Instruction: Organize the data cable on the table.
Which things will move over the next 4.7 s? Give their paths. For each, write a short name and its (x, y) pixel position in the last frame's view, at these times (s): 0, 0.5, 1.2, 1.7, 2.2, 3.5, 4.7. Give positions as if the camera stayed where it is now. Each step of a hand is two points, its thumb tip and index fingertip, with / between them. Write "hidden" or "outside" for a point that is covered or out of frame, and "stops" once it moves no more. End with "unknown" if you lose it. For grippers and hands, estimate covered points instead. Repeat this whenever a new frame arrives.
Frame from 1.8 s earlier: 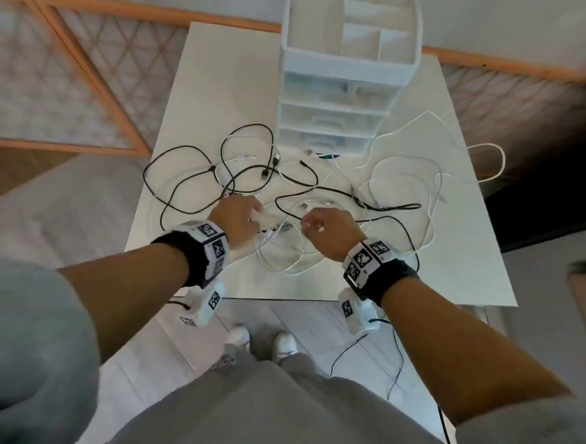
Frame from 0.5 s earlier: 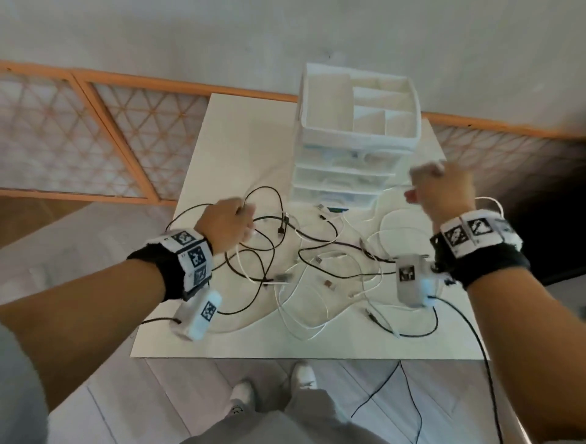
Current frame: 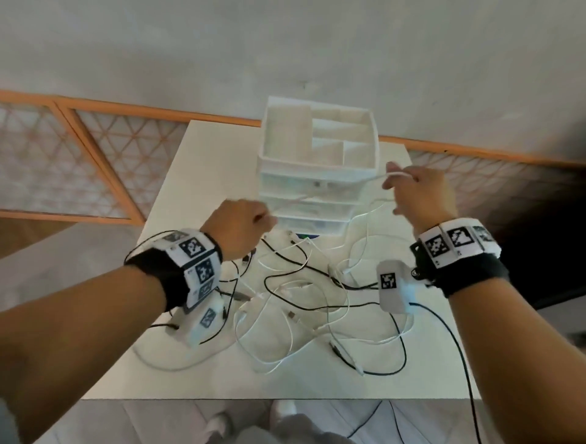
bunch of white data cables: (334, 189) (376, 146) (336, 233) (310, 261) (286, 263) (311, 198) (359, 179)
left hand: (273, 217)/(264, 233) (262, 220)/(253, 251) (239, 189)/(248, 201) (287, 226)/(289, 246) (229, 275)/(221, 288) (298, 173)/(274, 197) (278, 226)/(272, 247)
right hand: (386, 166)/(380, 184) (503, 58)/(465, 82) (400, 238)/(393, 211) (325, 255)/(333, 264) (333, 251)/(334, 230) (318, 227)/(333, 239) (440, 113)/(421, 113)

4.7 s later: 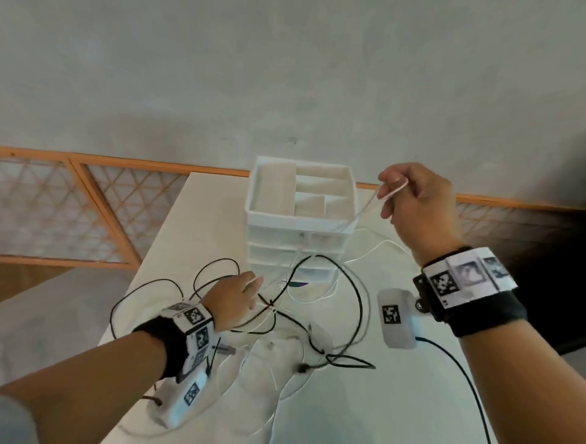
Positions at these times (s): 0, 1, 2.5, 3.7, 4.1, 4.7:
bunch of white data cables: (334, 233) (318, 233) (310, 248) (279, 271) (278, 253) (275, 242)
left hand: (261, 277)/(254, 298) (241, 286)/(239, 302) (247, 256)/(254, 276) (220, 285)/(214, 297) (228, 232)/(227, 251) (213, 244)/(217, 256)
right hand: (400, 176)/(383, 177) (372, 187)/(370, 185) (360, 240)/(364, 242) (332, 271)/(334, 267) (327, 301)/(320, 296) (331, 271)/(327, 272)

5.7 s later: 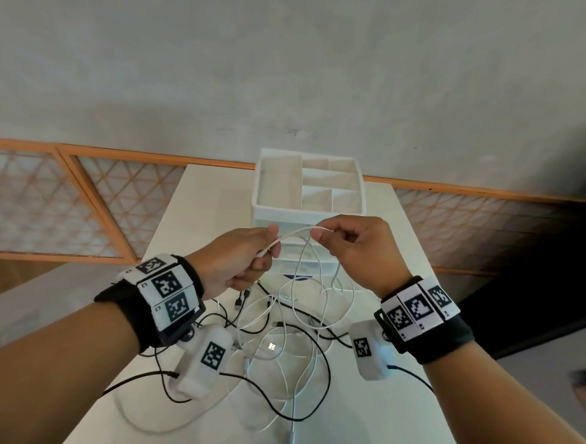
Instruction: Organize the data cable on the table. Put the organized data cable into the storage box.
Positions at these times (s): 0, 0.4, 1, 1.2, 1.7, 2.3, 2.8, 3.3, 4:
bunch of white data cables: (300, 231) (313, 220) (306, 233) (316, 239) (318, 219) (303, 300) (314, 286) (296, 304) (276, 291)
black data cable: (275, 409) (275, 409) (275, 409) (275, 409) (275, 409) (275, 409) (275, 409) (275, 409) (261, 335)
left hand: (279, 225)/(276, 253) (274, 178)/(242, 214) (214, 208)/(202, 243) (225, 236)/(202, 266) (238, 237)/(220, 261) (301, 318)/(265, 305) (252, 307)/(233, 321) (260, 320)/(243, 337) (248, 307)/(257, 319)
right hand: (315, 228)/(313, 231) (335, 279)/(342, 291) (395, 261)/(403, 273) (402, 225)/(404, 233) (398, 227)/(392, 201) (288, 312)/(309, 323) (366, 303)/(369, 268) (321, 298)/(320, 281) (267, 338)/(271, 337)

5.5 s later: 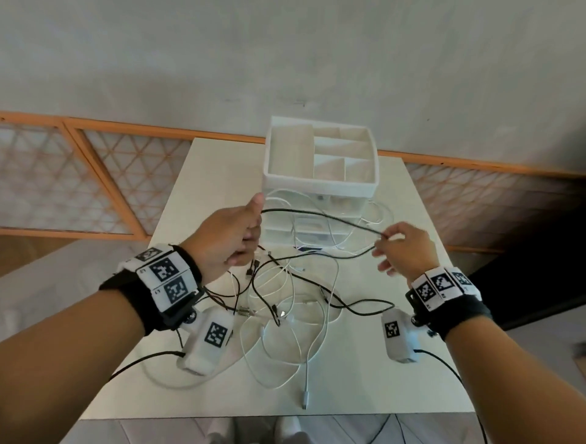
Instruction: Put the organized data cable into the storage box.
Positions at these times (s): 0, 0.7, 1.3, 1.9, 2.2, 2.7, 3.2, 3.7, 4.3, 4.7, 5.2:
bunch of white data cables: (307, 201) (308, 178) (302, 234) (309, 233) (312, 235) (331, 228) (284, 263) (290, 245) (295, 220) (305, 215) (299, 228)
black data cable: (325, 216) (326, 193) (359, 138) (358, 183) (333, 239) (337, 230) (322, 274) (319, 257) (320, 228) (314, 213) (388, 227)
left hand: (263, 195)/(249, 225) (276, 145)/(252, 184) (269, 217)/(259, 242) (270, 225)/(255, 257) (279, 233)/(276, 249) (290, 244)/(250, 264) (248, 270)/(232, 292) (256, 255)/(250, 273) (256, 217)/(251, 234) (302, 225)/(306, 247) (303, 225)/(304, 251)
right hand: (379, 239)/(379, 240) (338, 252)/(341, 255) (406, 153)/(390, 167) (415, 184)/(428, 157) (371, 234)/(379, 187) (381, 217)/(382, 225) (326, 293)/(326, 288) (322, 290)/(324, 291) (327, 275)/(319, 278) (309, 249)/(300, 248) (302, 240)/(303, 234)

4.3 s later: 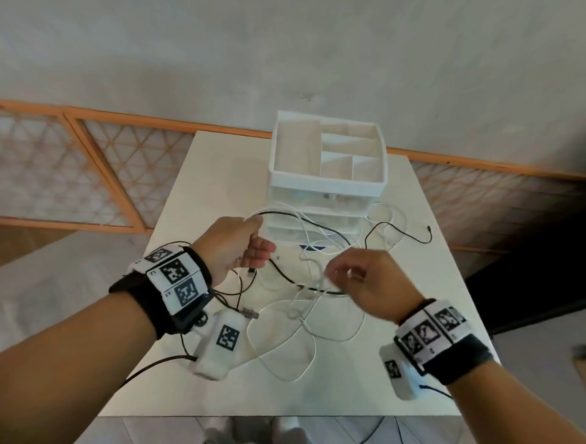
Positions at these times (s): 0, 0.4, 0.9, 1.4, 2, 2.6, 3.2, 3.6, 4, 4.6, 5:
bunch of white data cables: (302, 220) (312, 215) (307, 228) (303, 188) (290, 194) (313, 210) (362, 193) (342, 224) (321, 245) (306, 268) (286, 260)
black data cable: (330, 230) (324, 214) (401, 231) (325, 228) (313, 239) (317, 261) (365, 199) (351, 216) (334, 242) (311, 268) (331, 265)
left hand: (261, 215)/(257, 233) (309, 225)/(313, 248) (310, 225)/(311, 252) (273, 191)/(266, 214) (251, 182)/(258, 200) (275, 210)/(277, 227) (338, 176)/(300, 216) (256, 265)/(238, 281) (293, 259)/(272, 277) (295, 276)/(259, 287) (242, 276)/(237, 306)
right hand: (333, 277)/(326, 280) (316, 250)/(307, 249) (310, 241)/(311, 235) (351, 239)/(354, 253) (410, 209)/(399, 218) (422, 231)/(423, 173) (353, 231)/(372, 245) (417, 181)/(417, 180) (324, 271)/(319, 229) (321, 275)/(334, 277) (322, 306)/(301, 276)

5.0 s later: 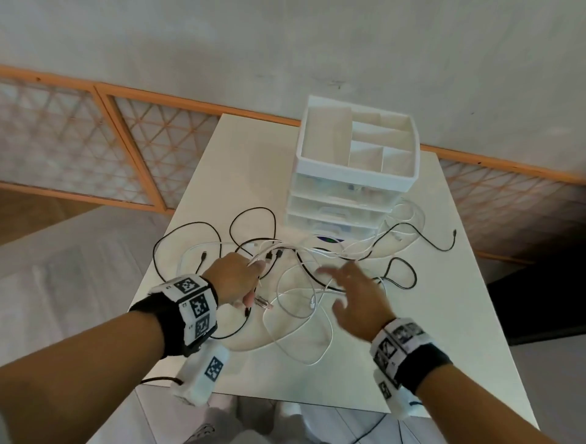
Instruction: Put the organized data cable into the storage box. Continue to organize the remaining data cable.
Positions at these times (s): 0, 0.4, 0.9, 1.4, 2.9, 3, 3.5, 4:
bunch of white data cables: (307, 249) (317, 209) (333, 205) (353, 215) (352, 208) (351, 207) (332, 223) (367, 230)
black data cable: (353, 258) (328, 211) (351, 214) (364, 237) (345, 262) (344, 263) (347, 259) (358, 226)
left hand: (262, 261)/(255, 290) (288, 217)/(299, 229) (306, 211)/(321, 213) (315, 231)/(311, 262) (281, 228)/(280, 241) (285, 230)/(283, 246) (287, 216)/(280, 233) (366, 248)/(332, 255)
right hand: (339, 299)/(320, 266) (345, 235)/(341, 239) (373, 189)/(364, 194) (467, 133)/(454, 134) (540, 89)/(520, 89) (534, 85)/(512, 85) (435, 286)/(405, 265) (376, 252)/(387, 257)

